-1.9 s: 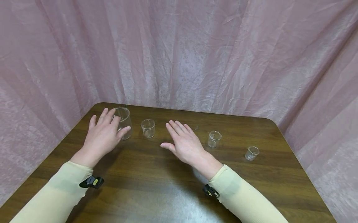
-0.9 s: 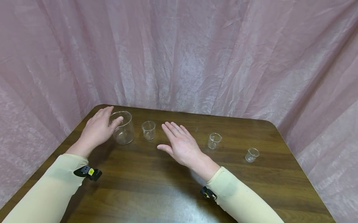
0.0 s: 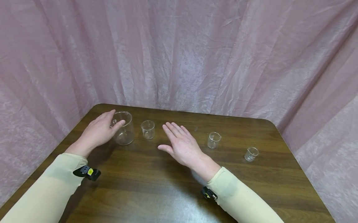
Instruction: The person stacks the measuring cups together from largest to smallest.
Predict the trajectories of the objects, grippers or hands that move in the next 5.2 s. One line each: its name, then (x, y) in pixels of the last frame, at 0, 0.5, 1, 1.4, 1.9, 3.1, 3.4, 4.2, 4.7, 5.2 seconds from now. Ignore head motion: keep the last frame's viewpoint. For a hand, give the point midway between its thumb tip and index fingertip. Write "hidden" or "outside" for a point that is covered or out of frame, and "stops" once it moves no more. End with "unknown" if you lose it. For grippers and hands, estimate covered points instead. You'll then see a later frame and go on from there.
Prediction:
large glass beaker: (123, 128) (123, 131) (126, 137) (131, 140) (141, 145) (159, 147) (165, 147) (176, 148) (178, 149) (180, 149)
left hand: (119, 114) (119, 119) (121, 124) (126, 128) (137, 132) (156, 135) (161, 136) (173, 137) stops

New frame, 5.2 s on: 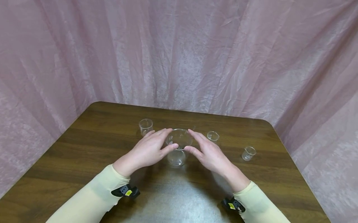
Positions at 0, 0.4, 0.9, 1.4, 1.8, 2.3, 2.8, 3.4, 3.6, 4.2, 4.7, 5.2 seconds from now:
left hand: (173, 137) (174, 140) (176, 142) (177, 143) (176, 143) (177, 143) (176, 142) (175, 142) (173, 139) (163, 130) (157, 125) (153, 121)

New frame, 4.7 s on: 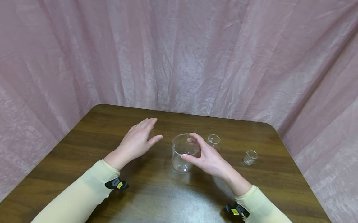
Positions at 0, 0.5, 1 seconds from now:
left hand: (158, 128) (154, 123) (152, 121)

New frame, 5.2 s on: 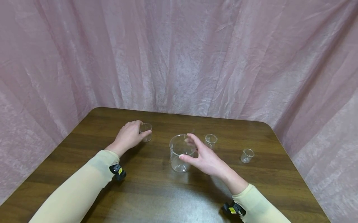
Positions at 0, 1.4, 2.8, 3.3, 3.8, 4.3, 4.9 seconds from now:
medium glass beaker: (146, 132) (149, 131) (156, 128) (160, 128) (163, 129) (166, 129) (168, 127)
left hand: (145, 128) (149, 126) (156, 124) (159, 124) (162, 126) (165, 126) (168, 125)

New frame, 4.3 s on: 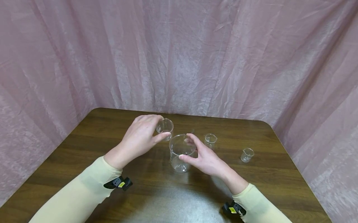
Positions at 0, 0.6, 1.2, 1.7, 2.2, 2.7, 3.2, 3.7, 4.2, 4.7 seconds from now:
medium glass beaker: (165, 129) (168, 128) (173, 131) (177, 135) (179, 139) (180, 144) (181, 145) stops
left hand: (165, 127) (167, 126) (172, 129) (176, 132) (179, 137) (180, 142) (181, 143) (181, 144) stops

